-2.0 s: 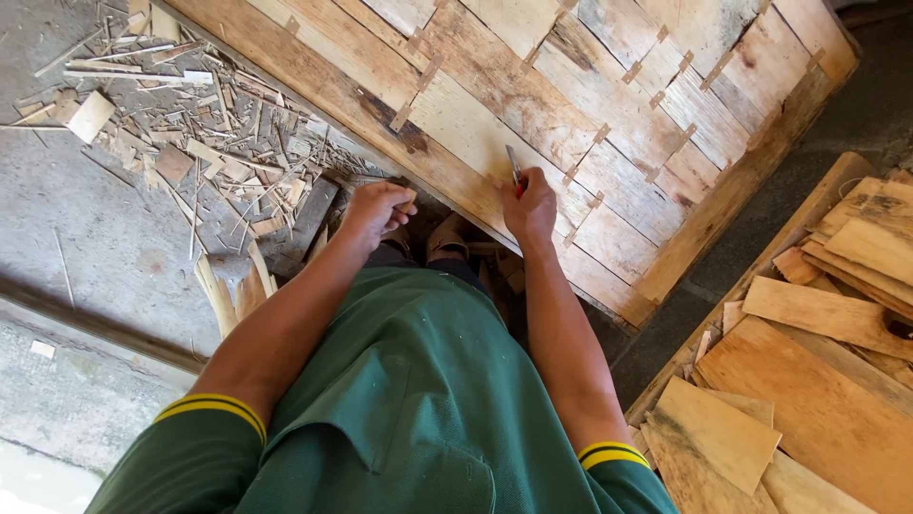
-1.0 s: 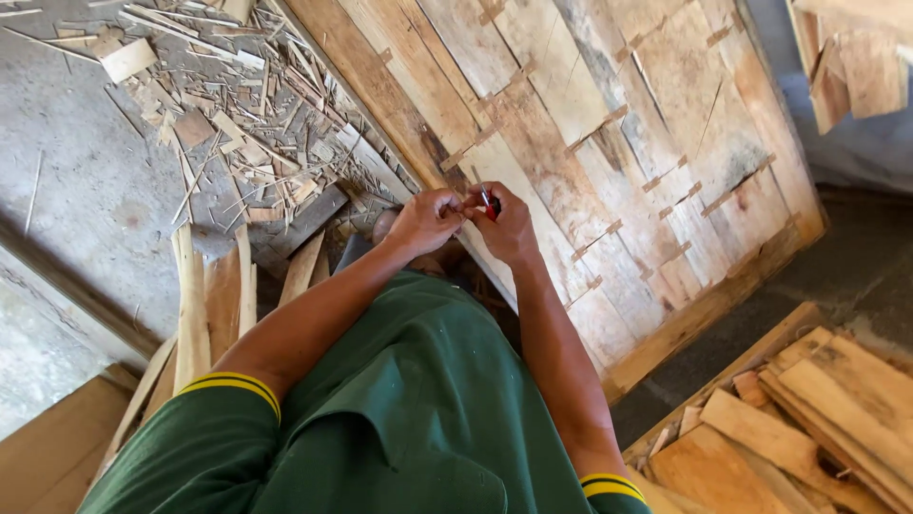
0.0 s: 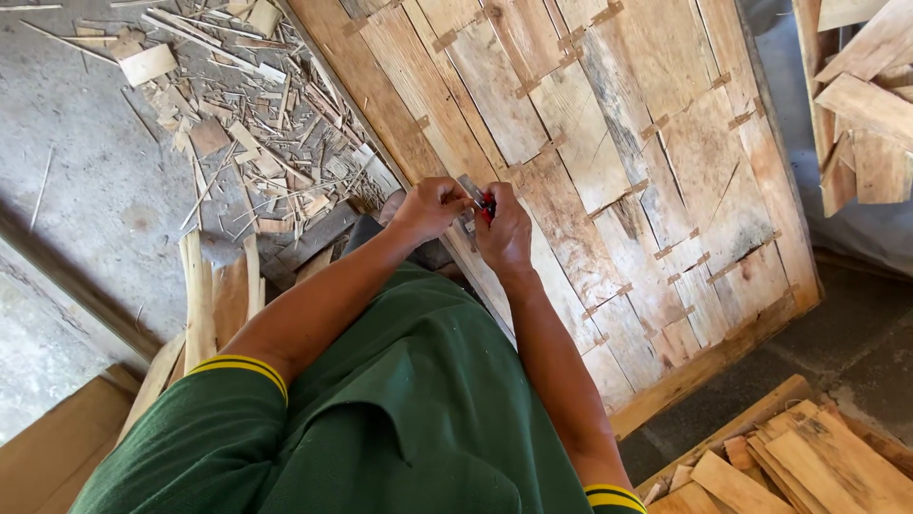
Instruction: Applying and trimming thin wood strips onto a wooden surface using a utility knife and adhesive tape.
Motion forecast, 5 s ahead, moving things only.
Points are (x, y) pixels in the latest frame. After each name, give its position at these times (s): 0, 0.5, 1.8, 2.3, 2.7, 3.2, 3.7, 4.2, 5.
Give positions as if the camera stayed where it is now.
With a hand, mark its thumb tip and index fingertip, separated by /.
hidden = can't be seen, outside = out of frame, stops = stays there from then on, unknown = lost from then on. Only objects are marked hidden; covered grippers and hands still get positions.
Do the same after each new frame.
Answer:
red utility knife: (484, 204) (489, 144) (491, 92) (488, 88) (486, 87) (495, 93) (488, 93) (487, 96) (483, 122)
strip of brown adhesive tape: (468, 203) (466, 155) (474, 124) (471, 124) (469, 125) (466, 125) (468, 125) (466, 122) (455, 121)
left hand: (469, 203)/(461, 204) (472, 158)/(452, 168) (475, 116)/(455, 122) (463, 124)/(450, 127) (458, 128)/(445, 127) (451, 145)/(443, 143) (465, 115)/(457, 129) (461, 120)/(458, 129) (457, 121)/(455, 125)
right hand: (478, 208)/(488, 193) (476, 151)/(491, 148) (477, 116)/(493, 104) (469, 126)/(493, 105) (476, 117)/(492, 103) (479, 110)/(494, 109) (468, 117)/(495, 103) (470, 117)/(496, 101) (485, 147)/(489, 118)

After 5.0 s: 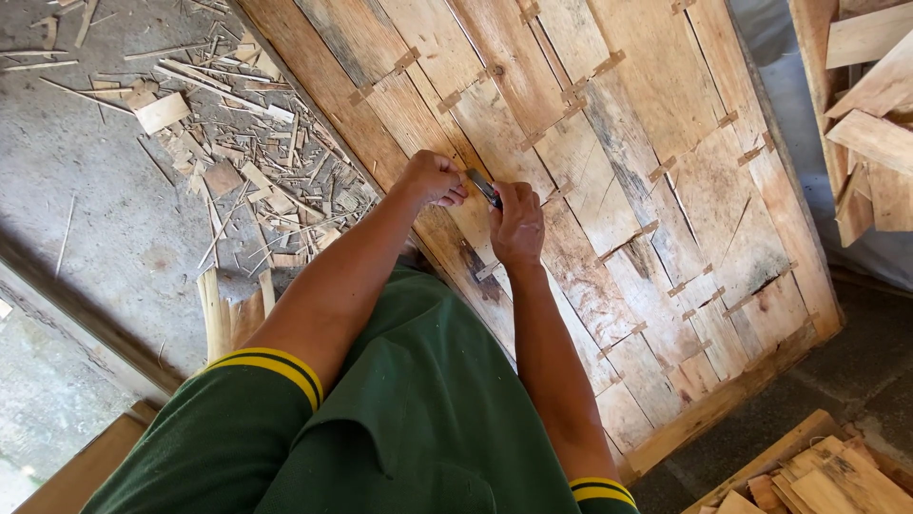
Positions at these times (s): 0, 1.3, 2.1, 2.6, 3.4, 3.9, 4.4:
red utility knife: (491, 196) (495, 207) (541, 313) (558, 310) (565, 317) stops
strip of brown adhesive tape: (462, 176) (466, 178) (464, 204) (463, 221) (523, 265) (477, 201) (441, 157)
left hand: (464, 176)/(462, 179) (458, 171)/(457, 172) (469, 173)/(455, 133) (468, 222)/(470, 219) (513, 265)/(516, 261) (470, 202)/(469, 206) (437, 165)/(441, 135)
right hand: (493, 207)/(496, 181) (501, 220)/(500, 198) (537, 325)/(547, 307) (554, 323)/(567, 299) (538, 265)/(530, 256) (482, 207)/(486, 203) (443, 161)/(446, 157)

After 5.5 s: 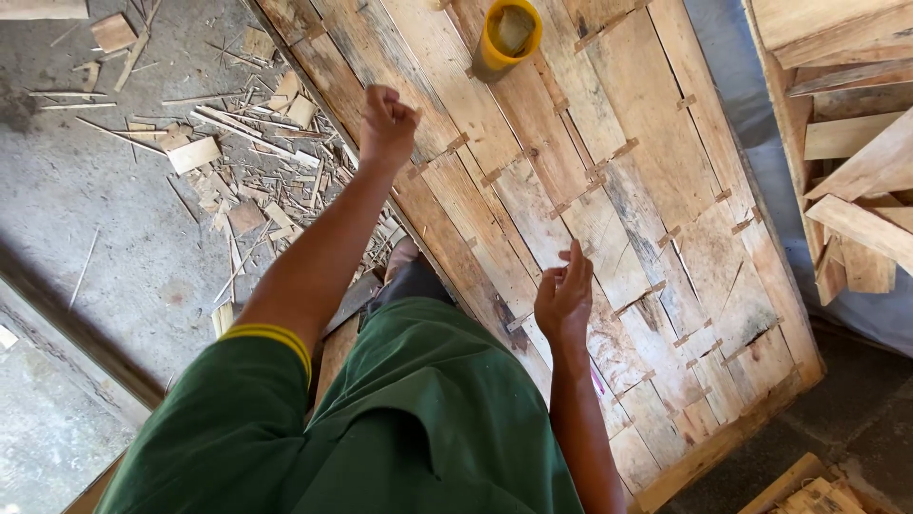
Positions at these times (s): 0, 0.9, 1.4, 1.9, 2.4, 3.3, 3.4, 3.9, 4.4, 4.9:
strip of brown adhesive tape: (415, 113) (416, 62) hidden hidden hidden (409, 68) stops
left hand: (417, 113)/(397, 96) (412, 58)/(387, 44) (416, 60)/(385, 39) (402, 59)/(387, 51) (407, 50)/(376, 31) (416, 68)/(345, 34) (412, 71)/(347, 32) (402, 55)/(355, 28) (403, 39)/(361, 40) (398, 38)/(357, 41)
right hand: (552, 269)/(577, 237) (551, 281)/(578, 253) (551, 282)/(577, 253) (548, 283)/(573, 253) (548, 278)/(569, 249) (545, 275)/(560, 250) (545, 277)/(559, 252) (546, 283)/(561, 259) (544, 286)/(558, 262) (537, 289)/(550, 265)

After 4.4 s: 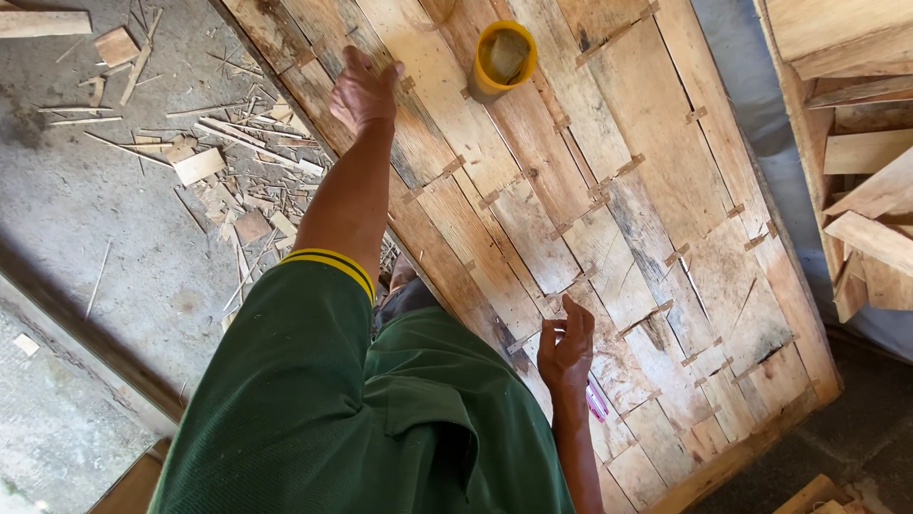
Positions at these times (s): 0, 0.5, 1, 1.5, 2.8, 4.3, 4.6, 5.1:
red utility knife: (595, 397) (595, 397) (595, 397) (614, 403) (742, 496) (757, 487) (759, 484) (754, 470)
left hand: (404, 61)/(361, 63) (399, 59)/(358, 63) (427, 118)/(386, 82) (479, 252)/(459, 230) (565, 375)/(560, 330) stops
right hand: (550, 321)/(565, 296) (543, 322)/(557, 298) (566, 362)/(580, 340) (607, 419)/(621, 406) (709, 460)/(713, 461) (719, 459)/(730, 459) (721, 456)/(729, 457) (711, 449)/(721, 449)

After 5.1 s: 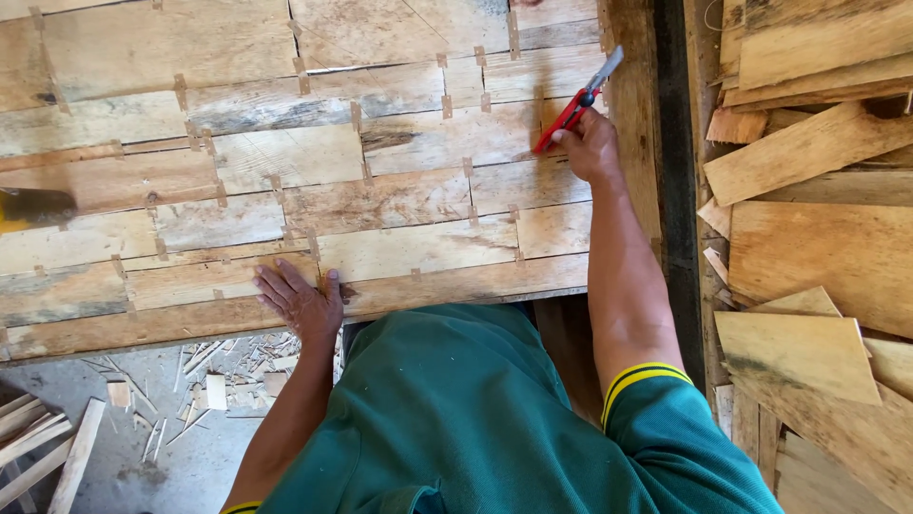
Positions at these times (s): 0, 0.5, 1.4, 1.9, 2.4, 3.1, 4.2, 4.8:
red utility knife: (578, 104) (588, 100) (491, 130) (515, 105) (509, 109) (498, 128) (504, 134) (510, 117)
left hand: (333, 271)/(275, 261) (334, 269)/(275, 259) (337, 274)/(276, 262) (338, 276)/(277, 261) (340, 277)/(281, 261) (341, 276)/(280, 260) (398, 270)/(366, 229) (422, 280)/(404, 231)
right hand: (555, 136)/(561, 123) (564, 126)/(570, 114) (479, 155)/(483, 146) (495, 129)/(498, 120) (485, 140)/(490, 131) (483, 161)/(488, 148) (490, 159)/(497, 145) (488, 140)/(493, 131)

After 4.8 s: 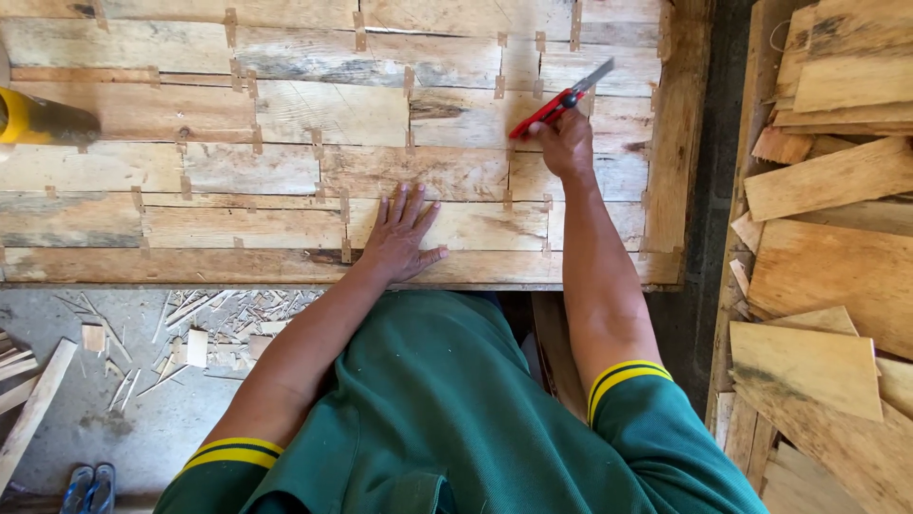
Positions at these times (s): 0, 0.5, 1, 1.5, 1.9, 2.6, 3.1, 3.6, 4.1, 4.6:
red utility knife: (561, 103) (546, 63) (548, 32) (543, 33) (544, 45) (547, 54) (544, 63) (550, 62) (547, 69) (619, 38)
left hand: (449, 252)/(436, 202) (427, 224)/(423, 178) (429, 206)/(430, 176) (427, 206)/(429, 177) (428, 207)/(429, 181) (424, 210)/(427, 179) (431, 200)/(431, 177) (425, 215)/(427, 179) (434, 213)/(433, 172) (428, 207)/(434, 167)
right hand: (534, 123)/(541, 114) (524, 89)/(525, 83) (523, 58)/(530, 52) (513, 60)/(519, 50) (516, 72)/(521, 63) (519, 78)/(525, 69) (514, 87)/(518, 80) (524, 80)/(530, 73) (519, 94)/(525, 87) (585, 50)/(594, 41)

